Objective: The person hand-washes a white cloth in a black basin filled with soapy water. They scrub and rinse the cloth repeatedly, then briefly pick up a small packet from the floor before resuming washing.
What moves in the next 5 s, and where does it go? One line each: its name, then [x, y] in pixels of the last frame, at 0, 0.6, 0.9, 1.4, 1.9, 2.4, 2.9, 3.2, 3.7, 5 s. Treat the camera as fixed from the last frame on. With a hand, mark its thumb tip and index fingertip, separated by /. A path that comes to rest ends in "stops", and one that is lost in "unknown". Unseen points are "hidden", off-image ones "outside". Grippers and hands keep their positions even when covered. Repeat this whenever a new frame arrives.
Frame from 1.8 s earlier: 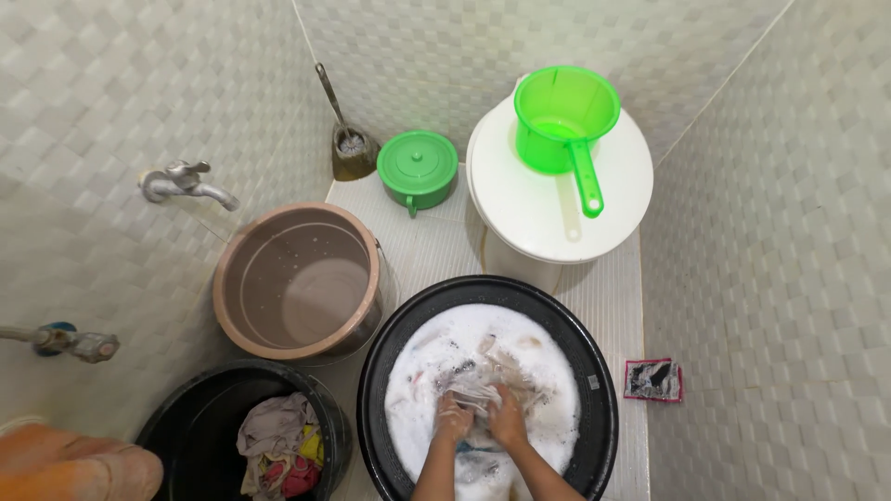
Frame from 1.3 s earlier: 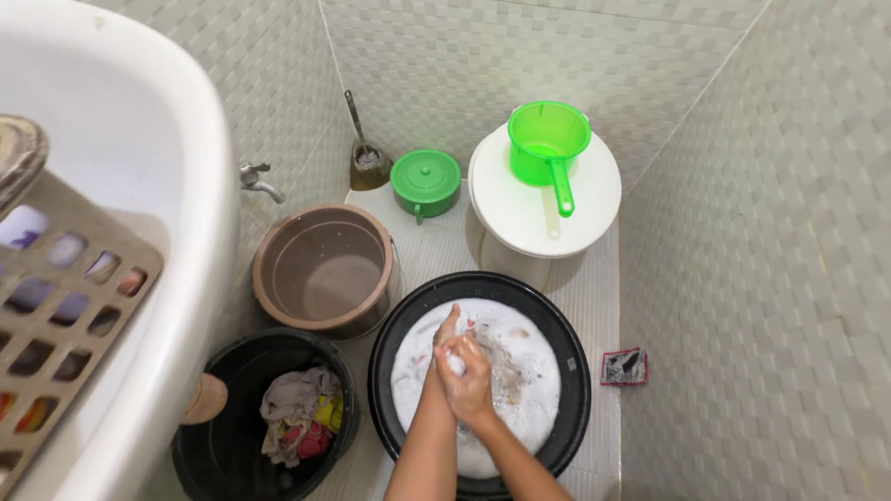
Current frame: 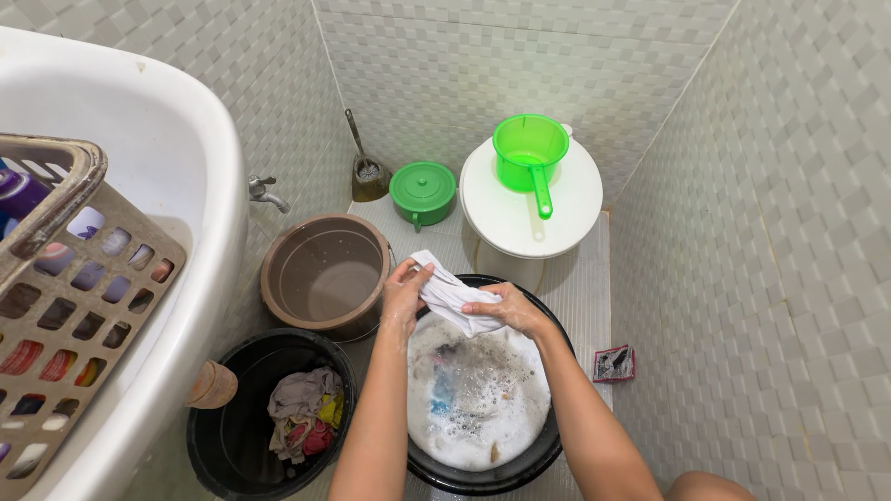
white cloth garment: [455, 296] [451, 303] [450, 305] [462, 297] [465, 288] [475, 302] [458, 294] [457, 293] [454, 288] [480, 289]
left hand: [430, 266]/[427, 261] [444, 272]/[458, 280] [447, 263]/[459, 273] [449, 265]/[471, 273] [409, 262]/[423, 274] [440, 283]/[475, 282] [447, 276]/[459, 282] [441, 269]/[457, 275] [430, 254]/[451, 266] [425, 299]/[422, 293]
right hand: [469, 307]/[469, 306] [420, 290]/[440, 303] [442, 279]/[451, 292] [464, 249]/[474, 277] [510, 250]/[498, 252] [495, 248]/[495, 263] [441, 258]/[459, 285] [443, 258]/[463, 286] [471, 232]/[460, 254] [554, 262]/[554, 260]

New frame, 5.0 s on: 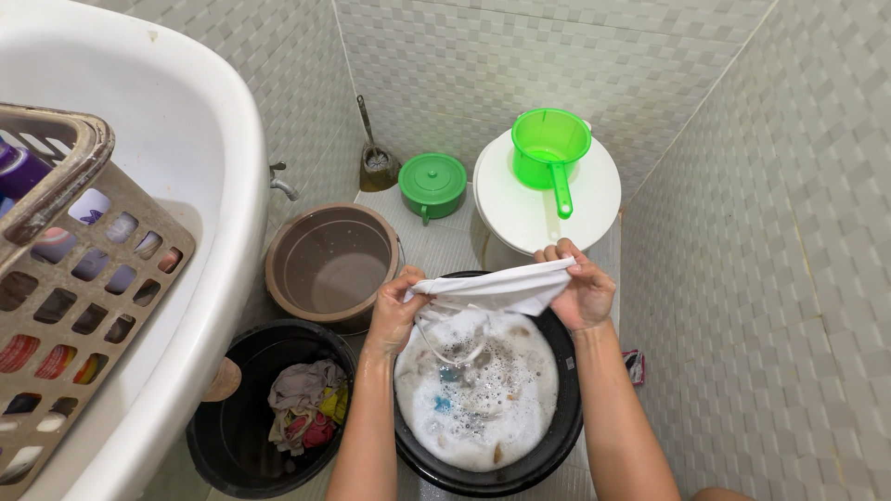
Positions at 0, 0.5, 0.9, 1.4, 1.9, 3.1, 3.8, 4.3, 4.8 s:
white cloth garment: [496, 289] [483, 280] [474, 308] [456, 317] [471, 326] [470, 358] [465, 335] [468, 333] [473, 310]
left hand: [437, 296]/[435, 291] [420, 285]/[422, 273] [438, 290]/[453, 282] [445, 290]/[454, 294] [460, 307]/[469, 309] [463, 338]/[473, 343] [456, 299]/[469, 296] [465, 289]/[480, 295] [410, 281]/[422, 293]
right hand: [576, 266]/[575, 264] [559, 249]/[538, 239] [511, 275]/[490, 278] [421, 304]/[440, 325] [468, 295]/[467, 314] [436, 361]/[446, 372] [469, 300]/[461, 329] [490, 285]/[472, 318] [537, 262]/[532, 273]

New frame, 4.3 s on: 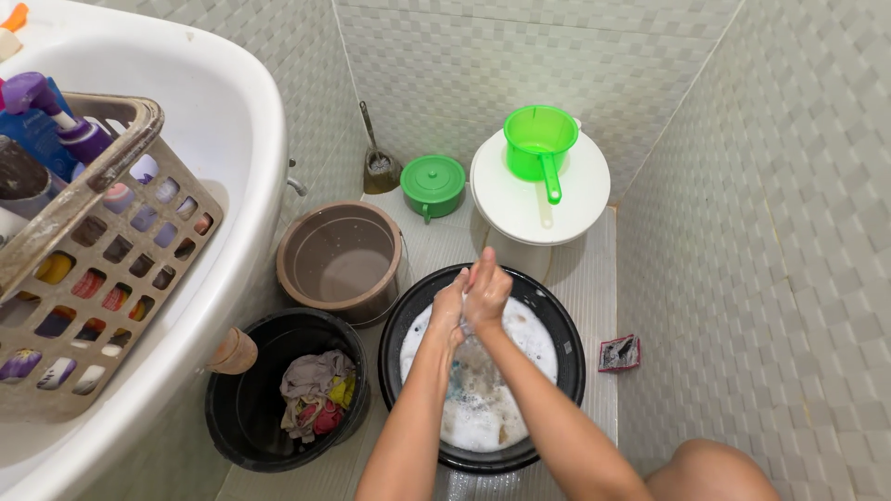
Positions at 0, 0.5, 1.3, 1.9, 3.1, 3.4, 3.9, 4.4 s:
white cloth garment: [466, 309] [469, 283] [477, 296] [470, 296] [465, 293] [454, 300] stops
left hand: [463, 271]/[478, 277] [411, 256]/[422, 269] [457, 294]/[445, 284] [406, 269]/[405, 279] [385, 278]/[414, 266] [410, 265]/[435, 282] [456, 271]/[462, 289] [444, 257]/[460, 279]
right hand: [484, 259]/[469, 292] [527, 238]/[524, 249] [506, 245]/[500, 249] [515, 274]/[516, 283] [540, 255]/[532, 253] [482, 296]/[464, 293] [430, 291]/[445, 312] [466, 261]/[474, 272]

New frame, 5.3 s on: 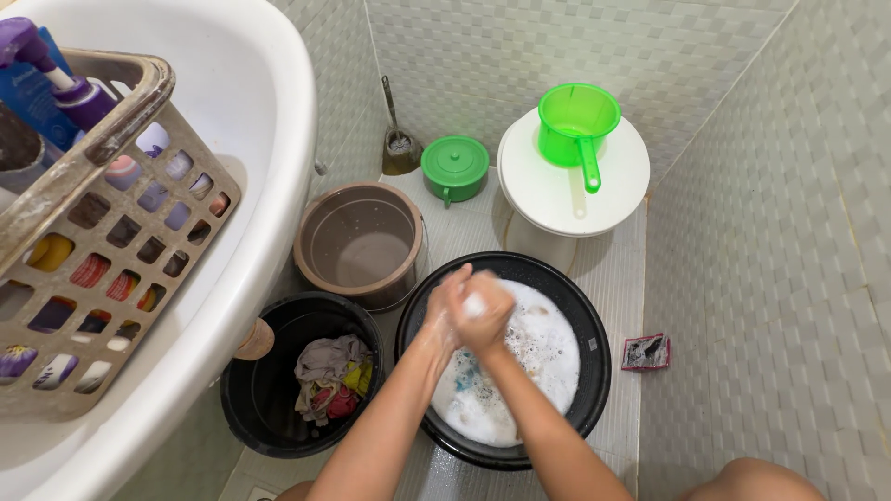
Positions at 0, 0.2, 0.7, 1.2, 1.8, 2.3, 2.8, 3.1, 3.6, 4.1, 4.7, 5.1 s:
white cloth garment: [472, 305] [458, 324] [475, 304] [481, 301] [487, 364] [481, 344] [493, 311] [506, 299] [502, 304] [514, 304] [509, 308] [518, 306]
left hand: [465, 266]/[468, 278] [467, 267]/[473, 278] [460, 262]/[469, 277] [473, 267]/[477, 291] [477, 366]/[475, 360] [478, 319]/[489, 326] [485, 271]/[497, 279] [494, 262]/[503, 265] [495, 266]/[502, 283] [501, 276]/[500, 271] [489, 293]/[511, 288] [481, 278]/[512, 276]
right hand: [454, 282]/[464, 299] [437, 290]/[453, 300] [462, 278]/[458, 297] [508, 254]/[490, 259] [496, 368]/[501, 361] [470, 332]/[473, 338] [492, 285]/[486, 301] [526, 254]/[507, 248] [510, 267]/[494, 250] [515, 281]/[500, 259] [519, 280]/[507, 300] [527, 272]/[518, 291]

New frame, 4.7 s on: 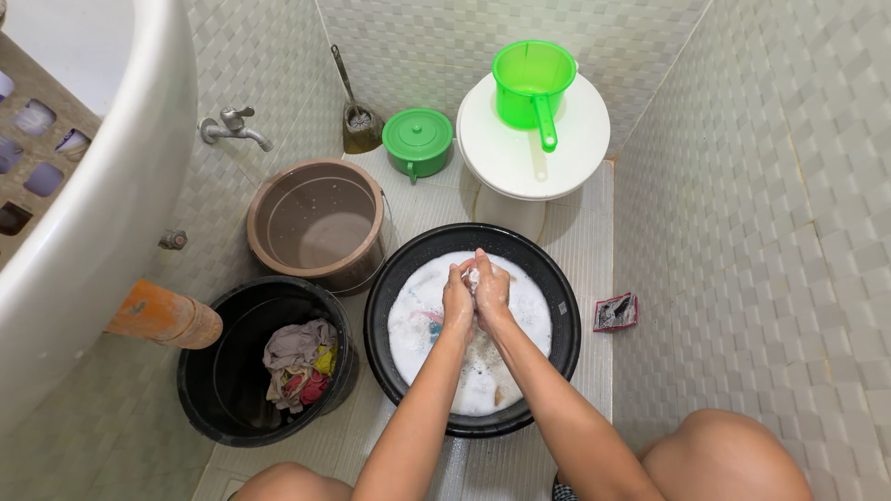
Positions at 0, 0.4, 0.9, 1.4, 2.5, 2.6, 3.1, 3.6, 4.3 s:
white cloth garment: [473, 281] [480, 277] [472, 265] [450, 274] [303, 309] [275, 328] [292, 363] stops
pale beige cloth: hidden hidden hidden hidden hidden hidden [476, 335] [469, 299] [460, 322]
left hand: [454, 268]/[477, 262] [441, 252]/[474, 249] [411, 250]/[443, 244] [436, 267]/[456, 262] [285, 298]/[292, 306] [284, 315]/[266, 323] [400, 293]/[402, 281] [466, 395]/[467, 367] [439, 293]/[437, 297]
right hand: [482, 253]/[471, 274] [486, 242]/[477, 262] [504, 227]/[462, 234] [432, 273]/[428, 256] [514, 272]/[509, 271] [517, 294]/[516, 292] [482, 312]/[496, 308] [491, 297]/[494, 280] [512, 290]/[516, 299]

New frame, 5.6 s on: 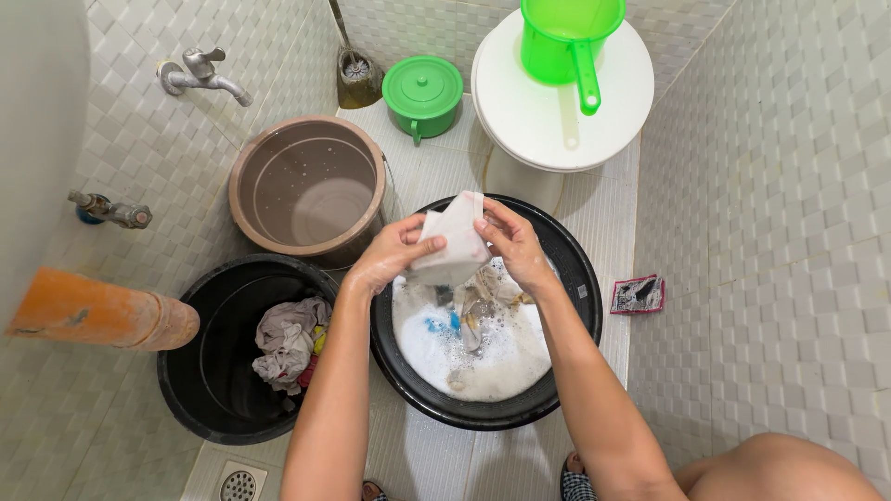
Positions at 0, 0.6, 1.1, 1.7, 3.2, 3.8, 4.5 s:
pale beige cloth: [452, 244] [437, 208] [460, 225] [491, 220] [491, 281] [461, 314] [449, 263]
small pink and black packet: [638, 295] [638, 295] [638, 295] [638, 295] [638, 295] [633, 292] [600, 233]
left hand: [438, 238]/[438, 218] [464, 222]/[398, 182] [416, 204]/[449, 209] [489, 243]/[487, 230] [457, 266]/[467, 274] [444, 308]/[452, 309] [439, 240]/[462, 252]
right hand: [477, 223]/[471, 201] [453, 236]/[445, 233] [482, 186]/[453, 195] [505, 229]/[481, 210] [528, 248]/[527, 238] [610, 293]/[629, 284] [576, 248]/[587, 237]

